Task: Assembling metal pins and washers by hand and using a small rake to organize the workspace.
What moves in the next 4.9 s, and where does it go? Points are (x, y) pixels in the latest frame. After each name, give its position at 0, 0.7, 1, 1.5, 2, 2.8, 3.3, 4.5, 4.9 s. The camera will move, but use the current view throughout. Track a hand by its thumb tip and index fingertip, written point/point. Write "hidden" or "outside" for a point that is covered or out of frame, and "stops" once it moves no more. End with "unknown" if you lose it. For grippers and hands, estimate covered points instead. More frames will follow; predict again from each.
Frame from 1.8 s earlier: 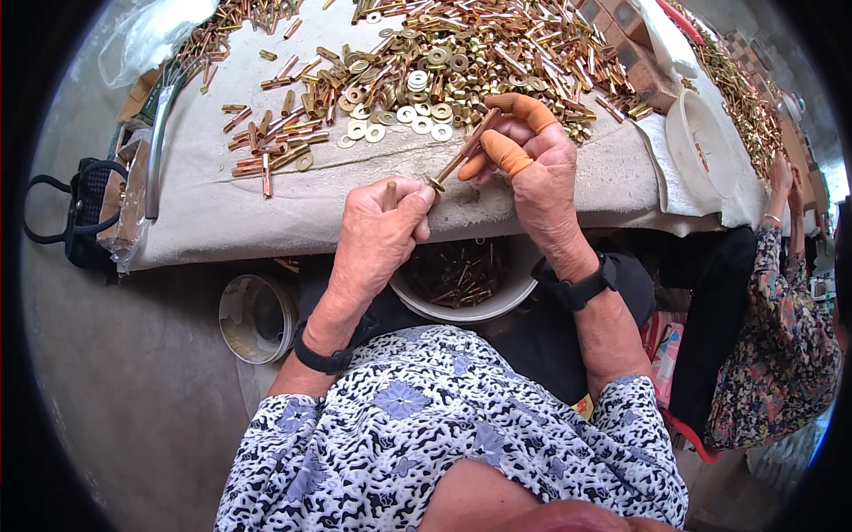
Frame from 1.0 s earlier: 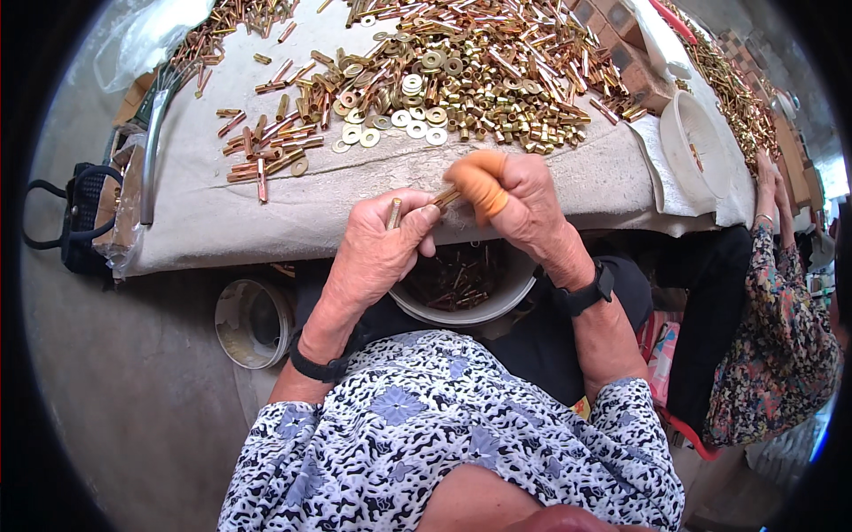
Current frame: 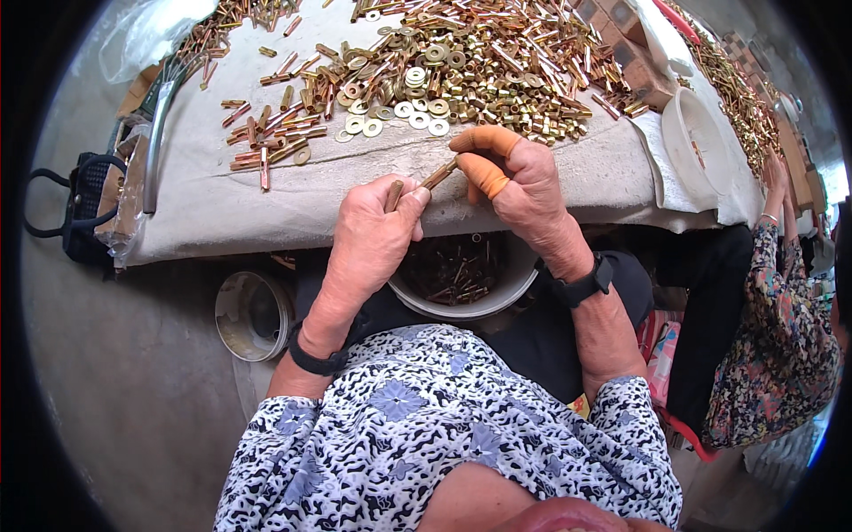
brass bolt with washer: (435, 178) (445, 186) (446, 186) (448, 175) (430, 164) (440, 181) (468, 251) hidden hidden
brass bolt: (394, 196) (399, 201) (400, 198) (405, 195) (383, 191) (389, 203) (410, 220) (436, 200) (450, 184)
copper-colored sleeve: (441, 173) (450, 182) (450, 181) (451, 173) (431, 161) (441, 178) (472, 252) hidden hidden
brass nut: hidden hidden (470, 167) (468, 156) (442, 144) (451, 166) (493, 259) hidden hidden
left hand: (424, 190)/(425, 203) (434, 194)/(432, 204) (436, 195)/(436, 205) (439, 189)/(442, 201) (419, 179)/(428, 191) (427, 195)/(438, 204) (447, 222)/(452, 211) (435, 192)/(448, 202) (439, 193)/(453, 199)
right hand: (462, 164)/(454, 154) (467, 163)/(469, 162) (469, 159)/(470, 146) (510, 135)/(477, 102) (486, 151)/(474, 130) (470, 150)/(470, 163) (435, 130)/(455, 127) (533, 92)/(538, 83) (530, 99)/(537, 97)

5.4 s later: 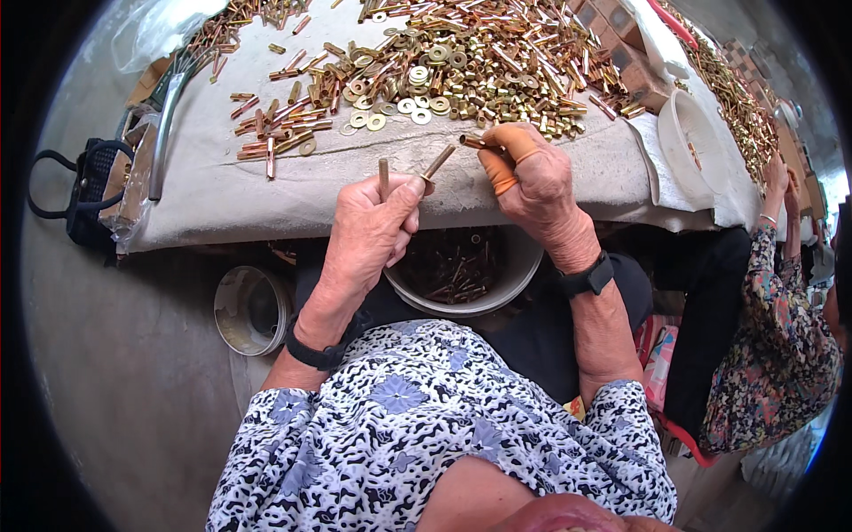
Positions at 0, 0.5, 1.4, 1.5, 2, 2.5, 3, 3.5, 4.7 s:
brass bolt: (437, 164) (439, 172) (460, 185) (456, 180) (443, 171) (451, 177) (452, 188) (461, 189) (446, 170)
brass bolt: (383, 177) (391, 181) (415, 185) (410, 184) (399, 178) (407, 182) (412, 185) (423, 194) (402, 182)
copper-colored sleeve: (474, 142) (470, 158) (461, 183) (456, 180) (444, 171) (451, 177) (452, 188) (461, 189) (445, 173)
left hand: (419, 181)/(431, 194) (420, 187)/(424, 198) (445, 193)/(446, 203) (440, 190)/(442, 202) (427, 184)/(433, 198) (435, 188)/(435, 200) (440, 195)/(441, 210) (445, 201)/(440, 205) (434, 185)/(440, 189)
right hand: (484, 154)/(487, 138) (487, 161)/(483, 148) (476, 128)/(479, 121) (474, 122)/(482, 117) (485, 134)/(488, 127) (474, 171)/(465, 156) (481, 179)/(469, 166) (471, 167)/(486, 177) (513, 152)/(492, 125)

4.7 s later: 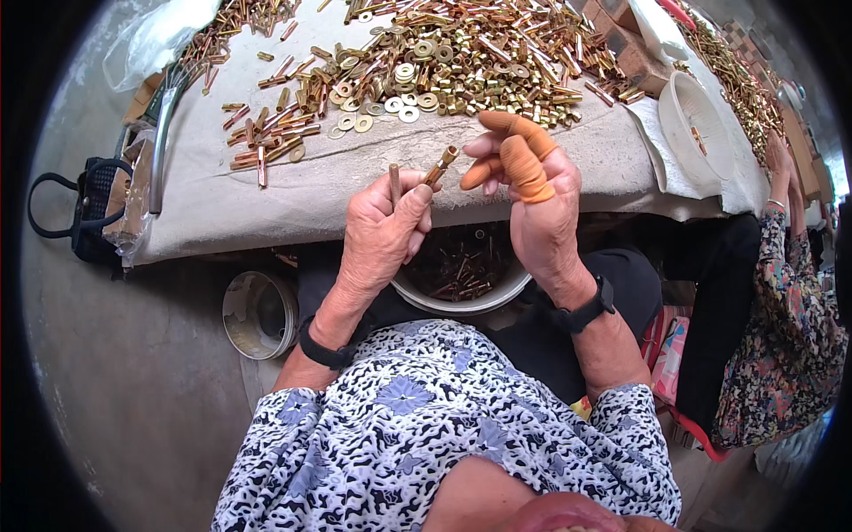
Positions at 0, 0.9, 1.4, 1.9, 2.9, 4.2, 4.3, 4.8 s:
brass bolt: (438, 169) (443, 184) (455, 187) hidden hidden hidden hidden hidden
brass bolt: (394, 184) (403, 186) (411, 192) (391, 171) hidden (468, 171) (464, 176) (483, 183)
copper-colored sleeve: (437, 172) (443, 184) (455, 187) hidden hidden hidden hidden hidden
copper-colored sleeve: hidden hidden hidden hidden hidden (499, 145) (486, 158) (484, 182)
brass washer: hidden hidden hidden hidden (442, 209) (451, 190) (452, 189) hidden
brass nut: (450, 154) (462, 167) (469, 174) hidden hidden hidden hidden hidden
left hand: (425, 185)/(434, 188) (431, 189)/(442, 196) (442, 200)/(448, 204) (385, 179)/(410, 180) (419, 178)/(443, 196) (443, 188)/(453, 201) (439, 184)/(453, 200) (463, 195)/(473, 199)
right hand: (502, 146)/(482, 119) (466, 167)/(467, 165) (479, 151)/(488, 169) (419, 133)/(418, 120) (442, 184)/(437, 163) (500, 141)/(499, 120) (487, 159)/(487, 142) (525, 125)/(535, 127)

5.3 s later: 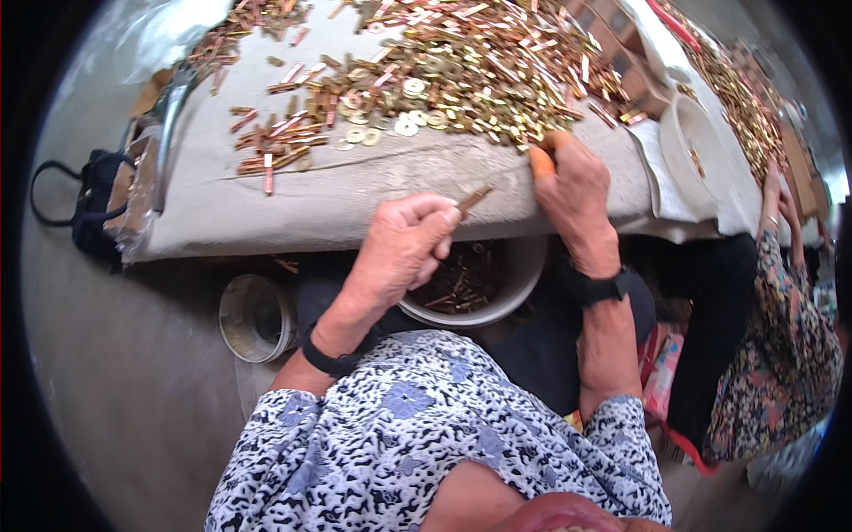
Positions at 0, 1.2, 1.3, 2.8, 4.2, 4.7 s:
brass bolt: (473, 201) (476, 201) (474, 202) (464, 211) (497, 230) (495, 239)
copper-colored sleeve: (474, 199) (476, 201) (474, 202) (464, 211) (497, 230) (495, 239)
brass nut: hidden (502, 188) (499, 190) (484, 197) hidden hidden
left hand: (454, 210)/(462, 219) (460, 212)/(463, 222) (455, 209)/(458, 218) (448, 221)/(453, 233) (482, 247)/(483, 250) (481, 251)/(481, 256)
right hand: (536, 148)/(545, 152) (500, 198)/(491, 182) (497, 194)/(490, 176) (492, 198)/(490, 190) (520, 224)/(521, 208) (529, 221)/(523, 212)

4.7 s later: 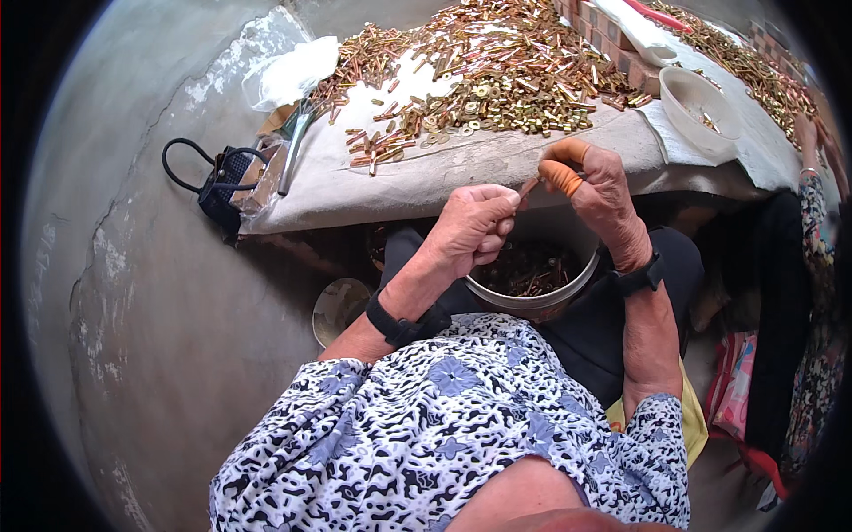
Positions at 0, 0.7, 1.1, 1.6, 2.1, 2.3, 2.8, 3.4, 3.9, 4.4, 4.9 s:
brass bolt: (528, 186) (507, 191) (504, 190) hidden hidden hidden hidden hidden hidden hidden hidden
copper-colored sleeve: (528, 186) (507, 191) (504, 190) hidden hidden hidden hidden hidden hidden hidden hidden
bunch of loose metal sleeves: (381, 141) (381, 141) (381, 141) (381, 141) (381, 141) (381, 141) (392, 142) (434, 116) (429, 125) (429, 125) hidden
left hand: (516, 194)/(522, 208) (494, 197)/(502, 209) (489, 200)/(498, 212) (462, 194)/(455, 181) (399, 155)/(396, 162) (437, 147)/(435, 150) (422, 157)/(376, 128) (438, 91)/(413, 98) (424, 67)/(426, 74) (375, 147)/(369, 129) (415, 105)/(405, 110)
right hand: (545, 157)/(545, 161) (521, 165)/(527, 170) (510, 169)/(528, 184) (519, 164)/(532, 173) (515, 170)/(528, 174) (510, 168)/(522, 169) (514, 176)/(523, 174) (515, 189)/(518, 180) (514, 188)/(517, 178) (428, 168)/(411, 146) (408, 158)/(416, 144)

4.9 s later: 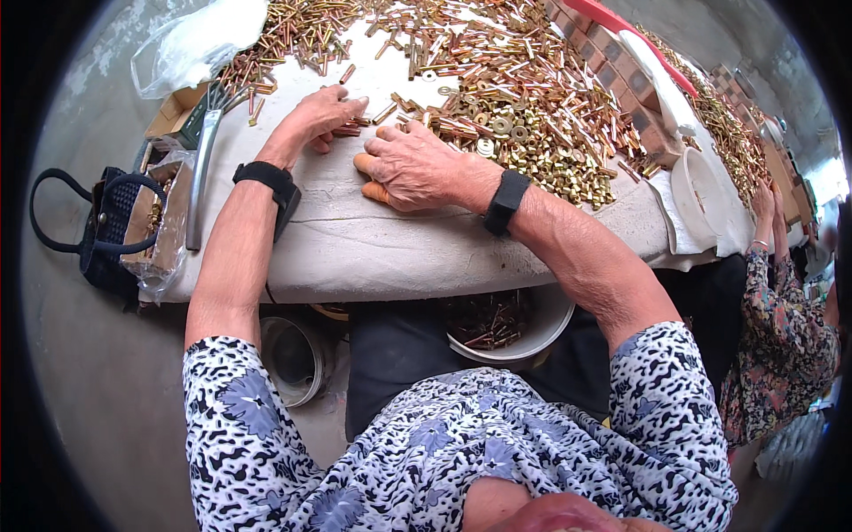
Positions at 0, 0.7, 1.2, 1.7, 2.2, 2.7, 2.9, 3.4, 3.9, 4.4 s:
left hand: (370, 102)/(344, 98) (464, 106)/(456, 109) (448, 125)/(433, 113) (456, 145)/(455, 141) (487, 93)/(478, 96) (351, 103)/(331, 81) (352, 102)/(325, 87) (373, 97)/(362, 90) (476, 107)/(473, 105) (531, 86)/(520, 91)
right hand: (370, 191)/(376, 168) (527, 116)/(517, 105) (499, 187)/(496, 152) (545, 170)/(531, 155) (508, 219)/(503, 190) (542, 200)/(537, 193) (542, 142)/(541, 138) (452, 143)/(446, 121) (557, 122)/(543, 109) (565, 142)/(565, 119)

